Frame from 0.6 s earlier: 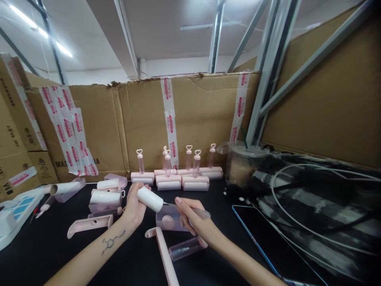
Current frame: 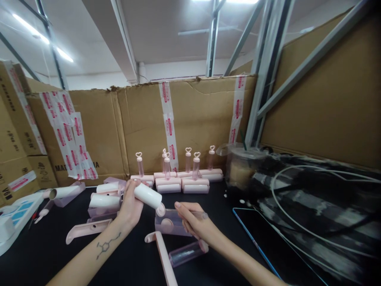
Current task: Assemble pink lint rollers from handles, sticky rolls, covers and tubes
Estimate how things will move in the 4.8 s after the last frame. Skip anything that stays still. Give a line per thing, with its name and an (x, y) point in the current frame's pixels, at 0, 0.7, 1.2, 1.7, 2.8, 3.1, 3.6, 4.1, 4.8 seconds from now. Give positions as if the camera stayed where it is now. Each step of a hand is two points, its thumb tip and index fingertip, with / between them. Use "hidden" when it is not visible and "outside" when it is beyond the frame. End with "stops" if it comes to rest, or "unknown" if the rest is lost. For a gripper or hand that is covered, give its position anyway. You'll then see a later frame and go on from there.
craft knife with clear handle: (190, 213) (219, 196) (202, 223) (187, 238) hidden hidden (183, 225) (177, 228) (173, 246)
white sticky roll: (148, 195) (177, 221) (118, 255) (102, 247) (81, 242) stops
clear purple roller cover: (171, 223) (179, 228) (123, 266) (106, 257) (81, 261) stops
pink roller frame: (164, 257) (164, 257) (164, 257) (167, 263) (196, 219) (198, 200) (172, 250) (94, 276) (88, 267)
clear tube handle with heart loop: (188, 253) (188, 253) (188, 253) (177, 247) (137, 235) (159, 238) (184, 272) outside outside
left hand: (141, 180)/(138, 181) (185, 240)/(189, 212) (108, 260)/(127, 230) (105, 251)/(114, 222) (155, 213)/(151, 221) (166, 242)/(169, 238) (183, 273)/(201, 266) outside/(108, 272) (96, 261)/(75, 234)
right hand: (177, 201)/(187, 220) (207, 183)/(207, 201) (182, 218)/(184, 226) (180, 257)/(178, 241) (181, 200)/(178, 197) (186, 197)/(188, 193) (174, 235)/(165, 223) (165, 235)/(162, 231) (161, 257)/(158, 254)

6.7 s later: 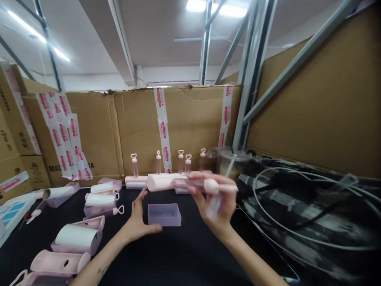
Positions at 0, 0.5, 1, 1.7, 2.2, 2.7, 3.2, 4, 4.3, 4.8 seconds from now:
craft knife with clear handle: (219, 193) (190, 218) (185, 234) (167, 243) (182, 216) (174, 235) (187, 213) (181, 215) (181, 214) (183, 204)
white sticky roll: hidden (128, 228) (135, 240) (136, 232) (138, 203) (138, 212) (150, 203) (145, 204) (145, 204) (149, 199)
pink roller frame: (164, 183) (137, 234) (144, 248) (151, 237) (151, 256) stops
clear tube handle with heart loop: (201, 185) (171, 244) (166, 262) (172, 265) (175, 267) stops
round pink end cap: hidden hidden hidden hidden hidden (146, 213) (162, 205) (170, 216) stops
left hand: (159, 221)/(145, 189) (141, 195)/(145, 202) (149, 203)/(155, 214) (147, 199)/(149, 206) (147, 203)/(139, 190) (147, 216)/(145, 204) (158, 209)/(154, 187) (135, 193)/(135, 194) (135, 195)/(136, 196) (140, 191)/(140, 189)
right hand: (192, 186)/(208, 178) (175, 244)/(173, 227) (170, 228)/(183, 250) (157, 235)/(157, 237) (171, 211)/(165, 209) (163, 227)/(162, 234) (176, 205)/(177, 210) (169, 207)/(169, 213) (168, 206)/(170, 213) (174, 197)/(172, 200)

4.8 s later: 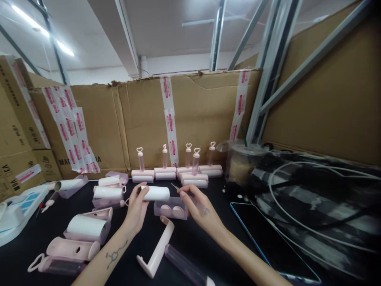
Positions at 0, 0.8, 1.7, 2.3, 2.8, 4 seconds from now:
craft knife with clear handle: (192, 199) (212, 232) (185, 215) (196, 195) (183, 210) hidden
white sticky roll: (156, 193) (164, 201) (164, 201) (164, 201) (164, 201) (148, 181)
pink roller frame: (159, 249) (171, 209) (181, 220) (191, 187) (163, 228) (151, 196)
clear tube handle with heart loop: (188, 266) (192, 228) (147, 221) (163, 232) (170, 250) (140, 202)
left hand: (147, 185)/(147, 183) (143, 192)/(144, 183) (161, 217)/(164, 218) (170, 244)/(173, 229) (172, 248)/(182, 236) (167, 201)/(163, 185)
right hand: (182, 192)/(180, 195) (189, 234)/(191, 230) (168, 215)/(174, 215) (186, 199)/(186, 186) (173, 225)/(171, 215) (139, 158)/(141, 155)

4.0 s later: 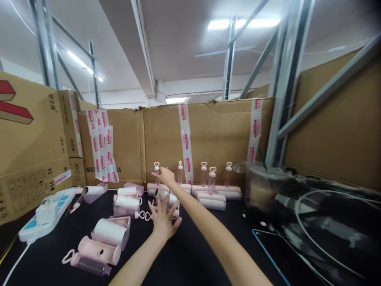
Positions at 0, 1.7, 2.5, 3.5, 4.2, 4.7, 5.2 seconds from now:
craft knife with clear handle: hidden hidden (232, 217) (195, 250) (197, 257) (203, 253) (227, 232)
pink roller frame: (167, 211) (168, 198) stops
clear tube handle with heart loop: (156, 216) hidden (158, 204) stops
white sticky roll: hidden hidden (166, 239) (169, 242) (171, 230) (172, 234) (160, 222)
pink roller frame: (155, 187) hidden (172, 252) (172, 258) (178, 238) (182, 239) (208, 233)
clear tube handle with heart loop: (157, 174) hidden (196, 265) (189, 262) (209, 246) (224, 233) (223, 231)
left hand: (182, 218)/(178, 201) (161, 196)/(172, 202) (173, 218)/(179, 226) (178, 225)/(181, 230) (172, 208)/(174, 212) (164, 207)/(167, 206) (162, 207)/(158, 201)

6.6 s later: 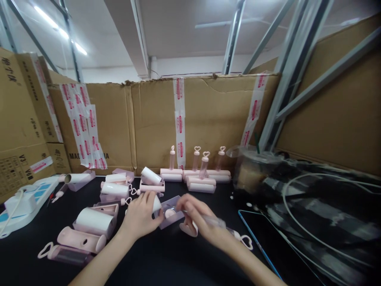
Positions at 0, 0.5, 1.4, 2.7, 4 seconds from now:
craft knife with clear handle: (205, 218) (193, 234) (210, 216) (192, 215) (248, 213)
white sticky roll: (150, 204) (154, 207) (176, 210) (156, 191) (156, 191)
clear purple roller cover: (170, 213) (170, 213) (182, 217) (156, 199) (156, 199)
pink roller frame: (189, 225) (189, 225) (194, 217) (188, 229) (244, 211)
clear tube handle with heart loop: (226, 231) (226, 231) (220, 225) (157, 220) (176, 224)
left hand: (159, 206)/(157, 196) (162, 210)/(162, 197) (186, 224)/(181, 191) (173, 224)/(174, 221) (186, 229)/(173, 237)
right hand: (187, 202)/(177, 208) (175, 218)/(176, 228) (207, 229)/(205, 215) (174, 222)/(183, 215) (200, 202)/(210, 206)

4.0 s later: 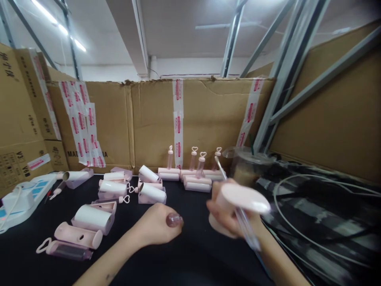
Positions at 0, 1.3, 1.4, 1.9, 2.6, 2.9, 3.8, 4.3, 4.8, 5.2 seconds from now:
craft knife with clear handle: (239, 211) (208, 173) (207, 175) (203, 185) (189, 216) (237, 230) (196, 252) (183, 254) (206, 238) (221, 196)
pink roller frame: (235, 208) (145, 204) (145, 202) (144, 200) (144, 200) (144, 200) (144, 200) (144, 200) (144, 200) hidden
clear tube handle with heart loop: (173, 220) (148, 213) (147, 212) (142, 203) stops
pink roller frame with white roll: (198, 184) (198, 184) (198, 184) (191, 206) (165, 231) (161, 232) (159, 238) (159, 227) (170, 230) (159, 214)
clear purple roller cover: (198, 190) (198, 190) (198, 190) (192, 215) (190, 209) stops
clear tube handle with heart loop: (201, 166) (201, 166) (201, 167) (197, 182) (198, 253) (179, 252) (182, 256) (203, 240) (229, 220) hidden
left hand: (181, 226)/(169, 233) (151, 218)/(161, 205) (151, 217)/(161, 203) (176, 223)/(166, 192) (164, 194)/(176, 202) (172, 209)/(171, 217) (171, 211)/(171, 219) (168, 203)/(165, 209) (158, 193)/(168, 203) (148, 186)/(156, 190)
right hand: (196, 200)/(204, 204) (197, 176)/(204, 172) (196, 176)/(203, 173) (190, 195)/(196, 193) (184, 234)/(174, 232) (211, 229)/(214, 240) (182, 241)/(187, 248) (173, 233)/(173, 238) (183, 248)/(194, 233) (206, 192)/(216, 196)

